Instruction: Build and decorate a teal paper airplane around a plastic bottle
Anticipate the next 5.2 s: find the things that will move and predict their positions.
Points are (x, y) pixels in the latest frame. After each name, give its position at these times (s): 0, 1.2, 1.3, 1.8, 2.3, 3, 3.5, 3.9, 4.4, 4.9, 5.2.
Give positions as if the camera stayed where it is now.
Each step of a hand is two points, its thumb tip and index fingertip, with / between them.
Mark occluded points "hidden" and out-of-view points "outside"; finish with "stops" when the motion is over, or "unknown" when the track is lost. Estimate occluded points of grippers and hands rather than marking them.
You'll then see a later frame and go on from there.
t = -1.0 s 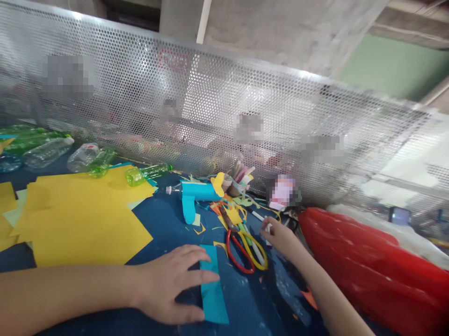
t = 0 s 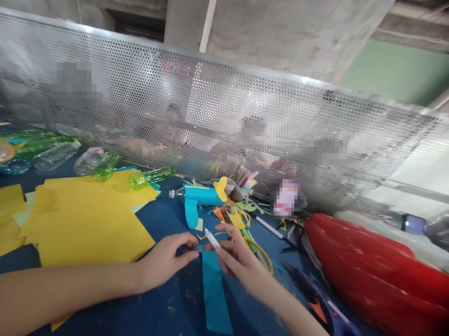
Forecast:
white marker with dark blue end: (219, 250) (221, 267) (220, 268) (215, 276) (191, 292) (196, 304) (271, 230) (260, 232) stops
white marker with green end: (260, 257) (260, 257) (260, 257) (260, 257) (260, 257) (260, 257) (260, 257) (260, 257) (260, 257) (271, 234) (245, 253)
clear bluish marker cap: (199, 248) (202, 266) (201, 267) (194, 268) (169, 284) (170, 299) (261, 220) (253, 220) stops
clear greenish marker cap: hidden hidden hidden hidden hidden hidden hidden hidden hidden (265, 212) (224, 230)
left hand: (198, 252)/(198, 251) (199, 267)/(200, 264) (200, 270)/(201, 266) (199, 254)/(193, 266) (185, 233)/(190, 255) (187, 242)/(194, 263) (191, 244)/(196, 267) (198, 250)/(198, 273) (199, 251)/(198, 274) (200, 255)/(198, 272) (200, 258)/(205, 240)
right hand: (216, 245)/(214, 234) (210, 260)/(215, 267) (211, 261)/(215, 269) (200, 263)/(206, 271) (178, 287)/(183, 290) (177, 301)/(183, 303) (271, 229)/(261, 220) (258, 241)/(258, 248) (258, 241)/(251, 243) (266, 222)/(263, 221) (236, 238)/(234, 242)

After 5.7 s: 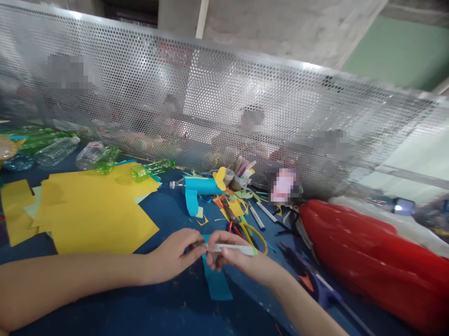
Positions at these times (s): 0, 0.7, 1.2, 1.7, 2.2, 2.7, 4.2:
clear greenish marker cap: (208, 247) (205, 252) (204, 255) (205, 254) (204, 259) (201, 264) hidden
left hand: (206, 246)/(199, 255) (205, 252)/(200, 263) (204, 250)/(203, 266) (209, 251)/(210, 270) (211, 264)/(205, 281) (208, 266)/(212, 274) (209, 311)/(222, 275)
right hand: (219, 247)/(210, 250) (206, 238)/(215, 248) (207, 237)/(216, 248) (208, 237)/(218, 246) (206, 243)/(219, 253) (204, 261)/(206, 252) (216, 235)/(222, 245)

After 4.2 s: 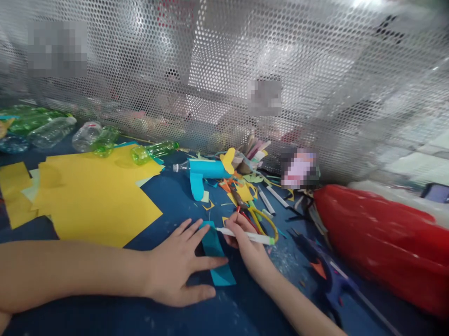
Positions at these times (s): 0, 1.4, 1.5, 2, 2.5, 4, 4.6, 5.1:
white marker with green end: (246, 235) (237, 242) (236, 242) (237, 243) (241, 236) (235, 240) (234, 239) (232, 235)
right hand: (223, 221)/(229, 231) (213, 232)/(228, 242) (213, 233)/(227, 243) (215, 237)/(229, 243) (220, 228)/(233, 238) (215, 231)/(229, 239) (213, 230)/(224, 237) (213, 227)/(223, 231)

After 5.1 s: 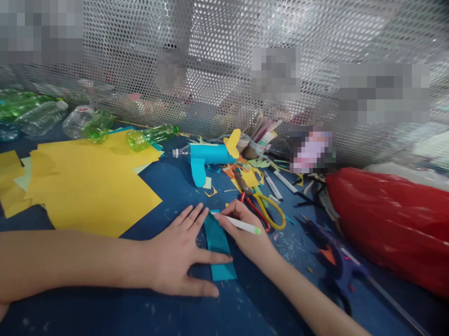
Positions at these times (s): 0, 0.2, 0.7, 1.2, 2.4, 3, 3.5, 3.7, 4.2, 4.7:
teal paper strip: (220, 245) (220, 245) (220, 245) (220, 245) (217, 259) (212, 256) (224, 259) (225, 247) stops
white marker with green end: (236, 222) (237, 221) (242, 221) (246, 222) (254, 214) (256, 213) (253, 213) (253, 213) (247, 223) (244, 226)
right hand: (216, 214)/(226, 218) (216, 212)/(226, 217) (222, 210)/(232, 218) (226, 217)/(237, 221) (246, 192)/(238, 206) (248, 192)/(238, 206) (243, 197)/(239, 207) (243, 200)/(239, 207) (227, 211)/(242, 222) (223, 214)/(239, 224)

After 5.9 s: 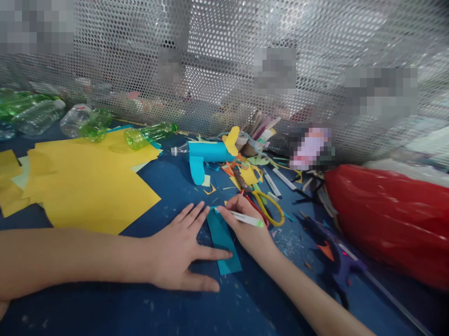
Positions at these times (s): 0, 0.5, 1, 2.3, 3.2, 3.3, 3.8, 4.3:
white marker with green end: (239, 217) (245, 217) (249, 217) (252, 212) (299, 183) (285, 189) (242, 222) (248, 219)
clear greenish marker cap: hidden hidden hidden hidden hidden hidden (208, 221) (202, 201)
right hand: (219, 206)/(229, 213) (225, 205)/(238, 213) (228, 210)/(242, 216) (247, 189)/(241, 208) (276, 183)/(282, 178) (259, 188)/(267, 183) (216, 217)/(227, 214) (241, 205)/(248, 216)

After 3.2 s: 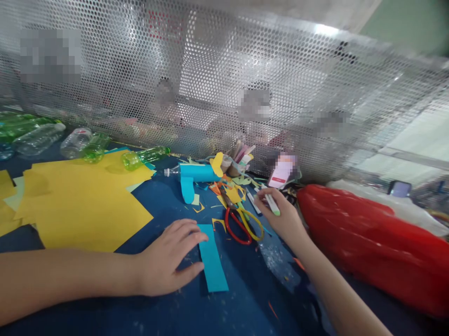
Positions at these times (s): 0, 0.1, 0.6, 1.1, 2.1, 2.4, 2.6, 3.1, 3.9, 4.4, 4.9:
white marker with green end: (270, 202) (257, 206) (224, 235) (229, 233) (203, 242) (194, 255) (191, 260) (196, 255) (262, 208) (255, 202) (255, 202)
clear greenish marker cap: hidden hidden (197, 237) (192, 218) (175, 243) (165, 251) (162, 259) (168, 250) (225, 210) (248, 193) (248, 193)
left hand: (200, 263)/(208, 241) (197, 248)/(202, 232) (197, 238)/(199, 236) (189, 218)/(191, 216) (180, 206)/(191, 225) (173, 203)/(191, 221) (178, 216)/(195, 221) (176, 204)/(188, 217) (196, 227)/(199, 237) (195, 228)/(200, 234) (205, 260)/(224, 258)
right hand: (254, 201)/(258, 197) (239, 206)/(245, 201) (203, 232)/(213, 230) (225, 221)/(231, 231) (202, 233)/(206, 238) (190, 255)/(188, 251) (189, 260)/(189, 259) (192, 254)/(190, 255) (260, 207)/(257, 206) (240, 224)/(244, 223) (223, 211)/(230, 220)

